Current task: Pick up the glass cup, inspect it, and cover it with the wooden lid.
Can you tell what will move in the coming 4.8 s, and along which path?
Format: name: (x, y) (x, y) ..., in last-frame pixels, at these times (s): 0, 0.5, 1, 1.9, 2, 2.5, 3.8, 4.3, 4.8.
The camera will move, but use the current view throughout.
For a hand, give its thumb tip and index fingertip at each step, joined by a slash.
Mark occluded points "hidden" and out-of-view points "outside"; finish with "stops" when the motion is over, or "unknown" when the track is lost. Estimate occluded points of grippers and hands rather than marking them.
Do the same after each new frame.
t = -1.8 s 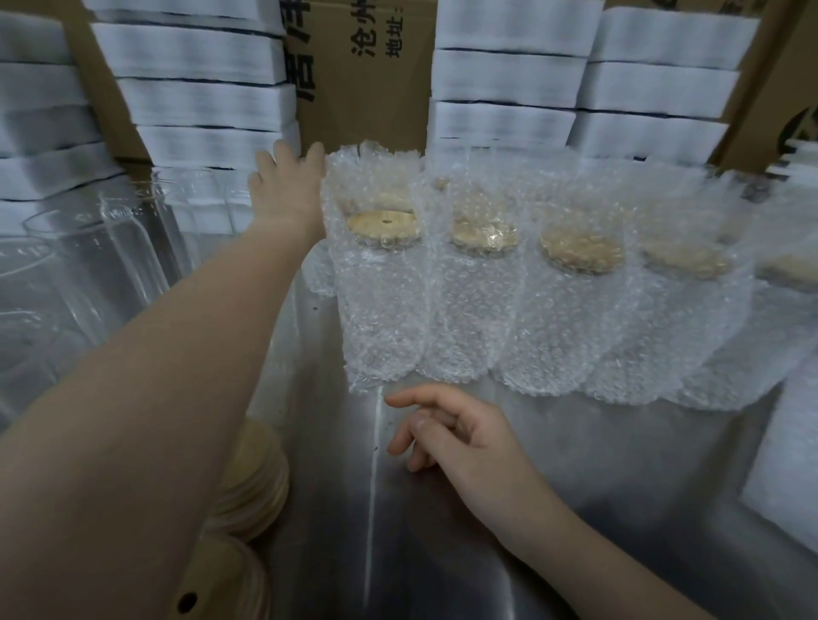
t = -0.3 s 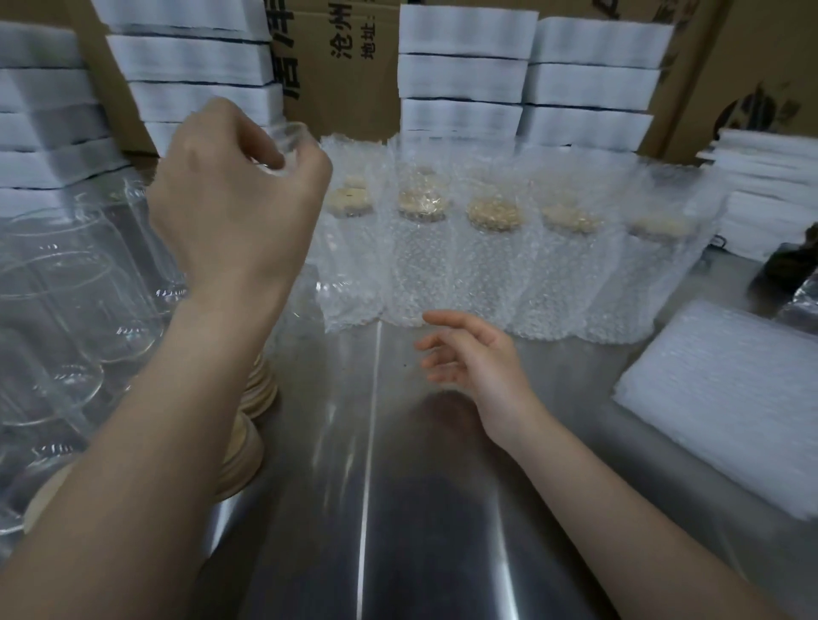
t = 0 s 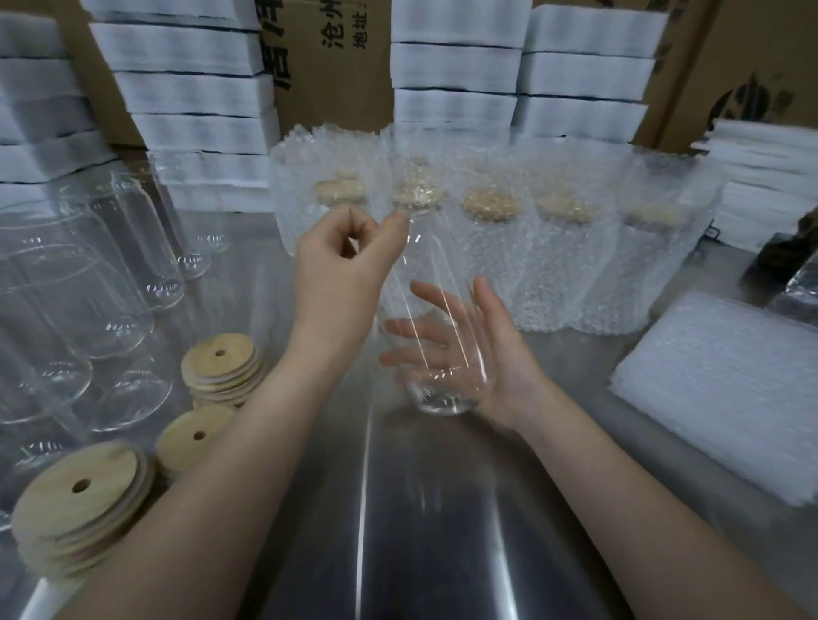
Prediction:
clear glass cup: (432, 313) (435, 303) (440, 315) (443, 314) (443, 315) (446, 318) (444, 324) (451, 324) (459, 329)
left hand: (400, 210)/(370, 250) (470, 289)/(406, 248) (449, 300)/(430, 269) (459, 291)/(430, 270) (450, 289)/(433, 272) (441, 265)/(440, 248) (433, 262)/(445, 273) (483, 299)/(444, 267) (442, 275)/(488, 283)
right hand: (467, 276)/(408, 290) (458, 280)/(444, 269) (489, 267)/(436, 275) (487, 263)/(452, 263) (496, 264)/(448, 268) (480, 268)/(431, 268) (490, 265)/(437, 260) (486, 270)/(470, 245) (496, 261)/(445, 267)

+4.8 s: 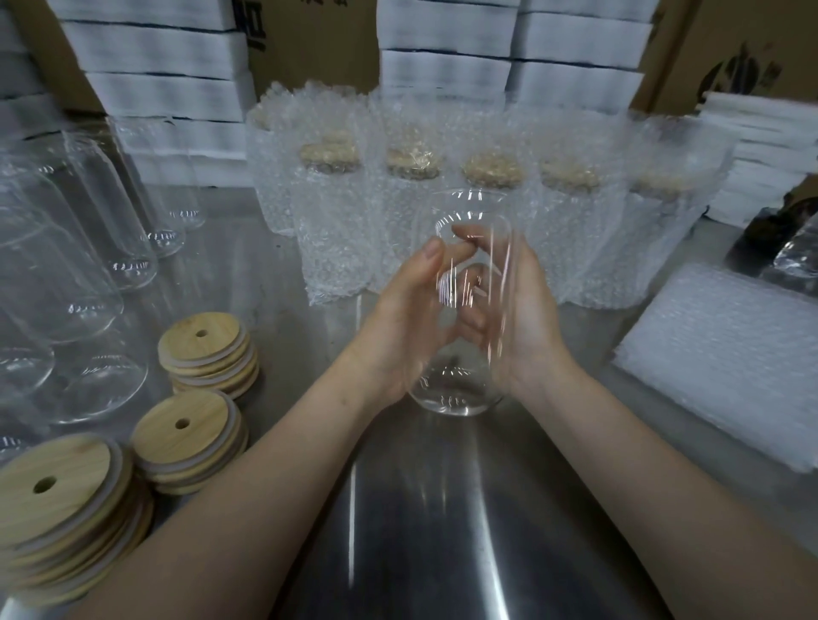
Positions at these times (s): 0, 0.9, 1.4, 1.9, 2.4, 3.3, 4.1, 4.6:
clear glass cup: (464, 302) (457, 305) (458, 303) (437, 279) (432, 278) (446, 262) (448, 283) (442, 265)
left hand: (449, 241)/(494, 252) (480, 268)/(462, 239) (446, 237)/(472, 247) (415, 223)/(444, 236) (463, 251)/(403, 191) (481, 315)/(428, 215) (477, 325)/(451, 227) (477, 304)/(419, 206)
right hand: (502, 229)/(449, 235) (521, 227)/(470, 243) (512, 221)/(441, 243) (471, 224)/(422, 235) (484, 246)/(439, 286) (504, 226)/(466, 216) (478, 244)/(484, 238) (465, 287)/(458, 208)

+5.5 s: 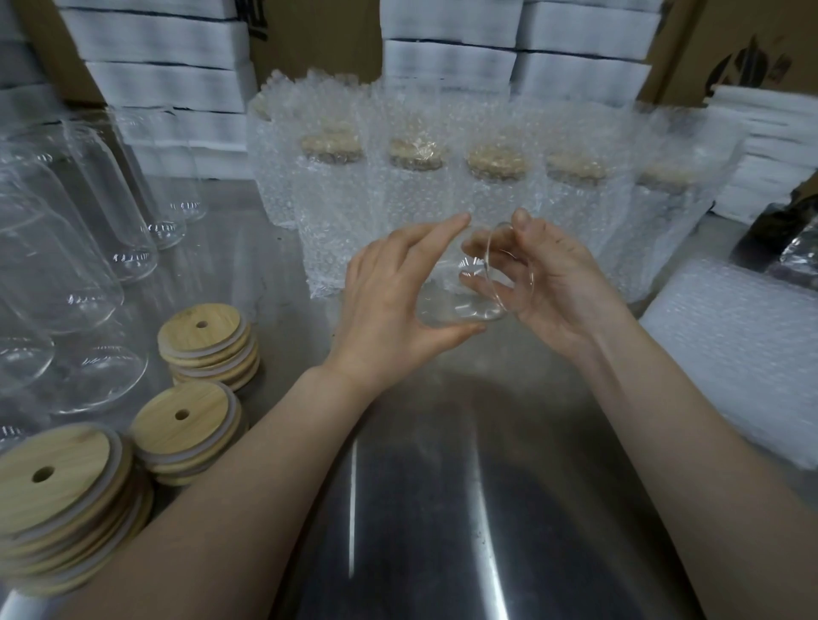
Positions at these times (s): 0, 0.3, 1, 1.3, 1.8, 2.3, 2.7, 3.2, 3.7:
clear glass cup: (460, 276) (458, 278) (412, 253) (384, 245) (392, 263) (387, 267) (382, 267) (378, 272) (386, 278)
left hand: (489, 323)/(462, 219) (488, 321)/(462, 222) (423, 231)/(377, 204) (324, 190)/(382, 216) (333, 225)/(410, 253) (327, 225)/(410, 257) (323, 224)/(413, 251) (320, 236)/(407, 252) (337, 240)/(429, 258)
right hand: (512, 219)/(503, 238) (482, 235)/(497, 211) (482, 247)/(467, 207) (410, 306)/(431, 220) (395, 316)/(428, 230) (430, 250)/(412, 229) (431, 297)/(418, 223) (388, 326)/(413, 220) (380, 296)/(431, 242)

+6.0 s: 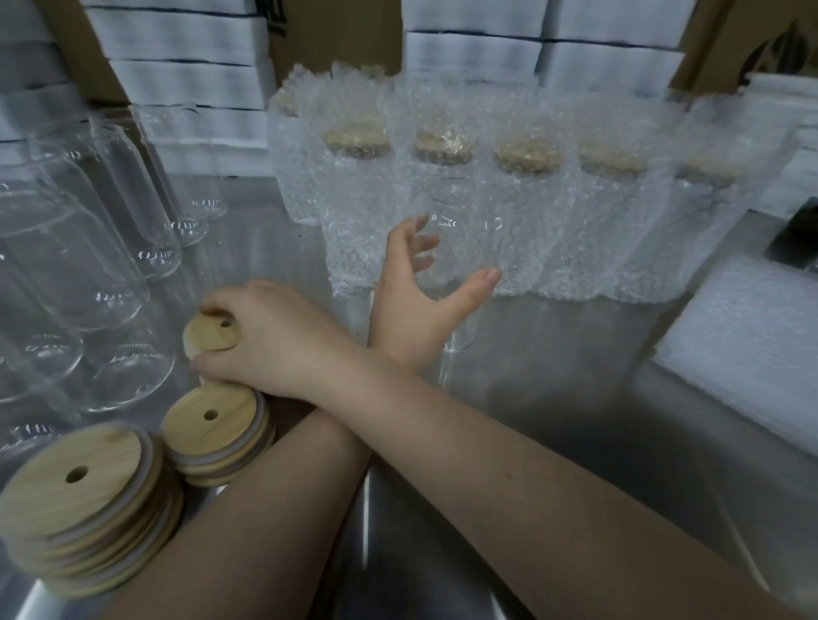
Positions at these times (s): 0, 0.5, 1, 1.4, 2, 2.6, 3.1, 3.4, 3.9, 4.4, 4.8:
round wooden lid: (222, 329) (342, 272) (512, 249) (509, 264) (509, 261) (511, 255) (534, 251) (525, 254) (516, 264) (507, 247) (510, 267)
right hand: (192, 359)/(203, 306) (366, 244)/(331, 223) (540, 222)/(478, 238) (541, 240)/(484, 236) (525, 240)/(476, 238) (538, 229)/(482, 235) (565, 232)/(502, 236) (551, 232)/(496, 236) (523, 236)/(477, 247) (532, 225)/(494, 226) (518, 214)/(475, 251)

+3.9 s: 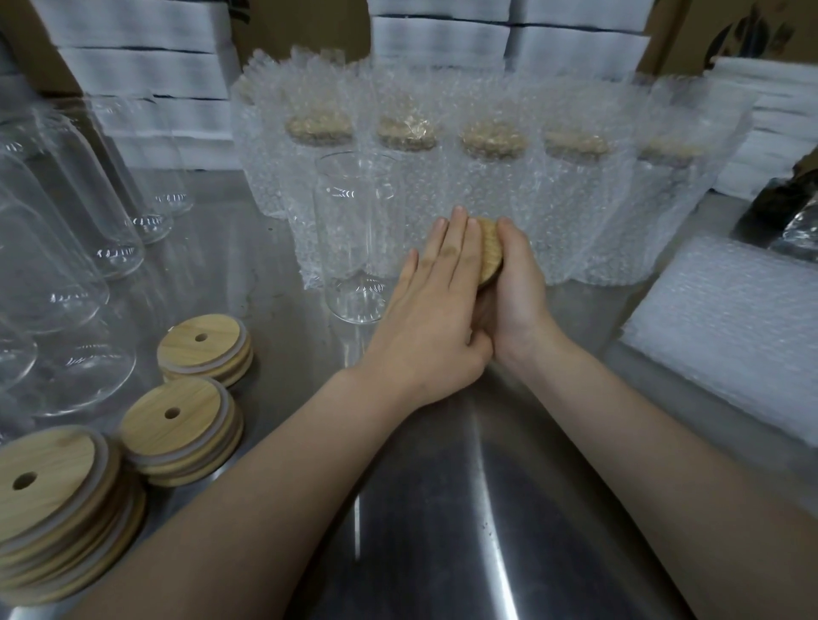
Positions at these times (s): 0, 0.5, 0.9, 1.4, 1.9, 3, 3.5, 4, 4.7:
clear glass cup: (354, 239) (354, 239) (354, 239) (354, 239) (354, 239) (357, 235) (406, 236) (426, 248) (421, 250)
round wooden lid: (481, 249) (470, 233) (473, 252) (480, 254) (491, 232) (496, 234) (505, 214) (487, 214) (476, 216)
left hand: (478, 325)/(472, 214) (481, 297)/(496, 223) (450, 256)/(450, 215) (492, 276)/(469, 193) (512, 309)/(512, 229) (412, 236)/(304, 204) (431, 269)/(368, 188) (431, 289)/(403, 193) (421, 292)/(397, 194)
right hand: (490, 222)/(442, 234) (497, 211)/(460, 212) (481, 199)/(441, 238) (492, 215)/(435, 217) (531, 208)/(466, 202) (525, 199)/(473, 196) (527, 183)/(501, 162) (479, 205)/(480, 166) (474, 207)/(466, 169)

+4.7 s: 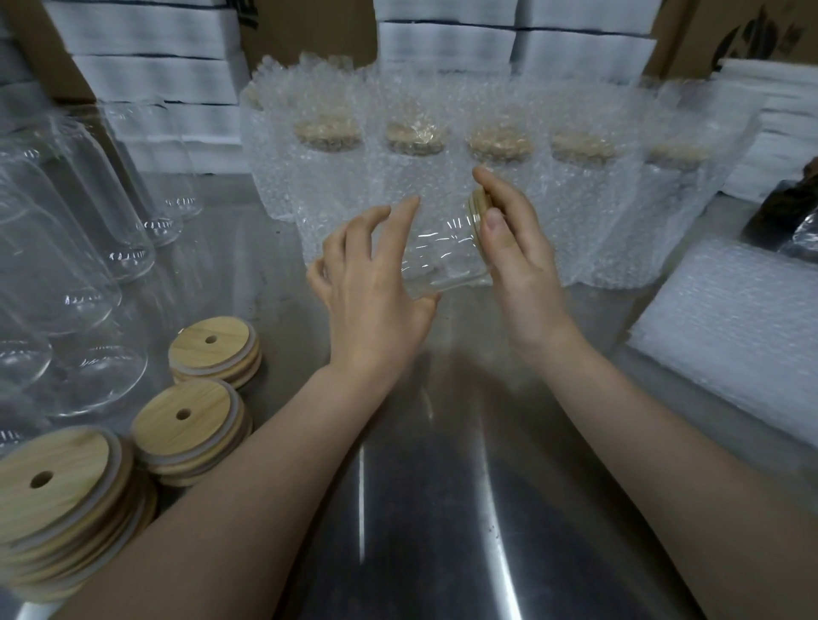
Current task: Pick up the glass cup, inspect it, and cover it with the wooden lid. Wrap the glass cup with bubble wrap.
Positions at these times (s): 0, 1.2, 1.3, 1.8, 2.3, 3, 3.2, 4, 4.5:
clear glass cup: (428, 253) (360, 237) stops
round wooden lid: (483, 220) (356, 165) stops
bubble wrap bag: (736, 329) (736, 329) (736, 329) (735, 327) (731, 329) (585, 305) (551, 306) (508, 308) (504, 306)
left hand: (427, 295)/(405, 198) (404, 240)/(311, 209) (403, 239)/(307, 207) (408, 237)/(302, 194) (441, 251)/(431, 185) (537, 324)/(523, 294) (501, 313)/(507, 284) (470, 292)/(449, 286) (451, 292)/(455, 239)
right hand: (481, 211)/(473, 174) (634, 289)/(661, 270) (641, 291)/(659, 273) (670, 271)/(658, 260) (660, 279)/(669, 268) (605, 214)/(589, 217) (576, 222)/(559, 227) (446, 263)/(471, 229) (504, 265)/(488, 239)

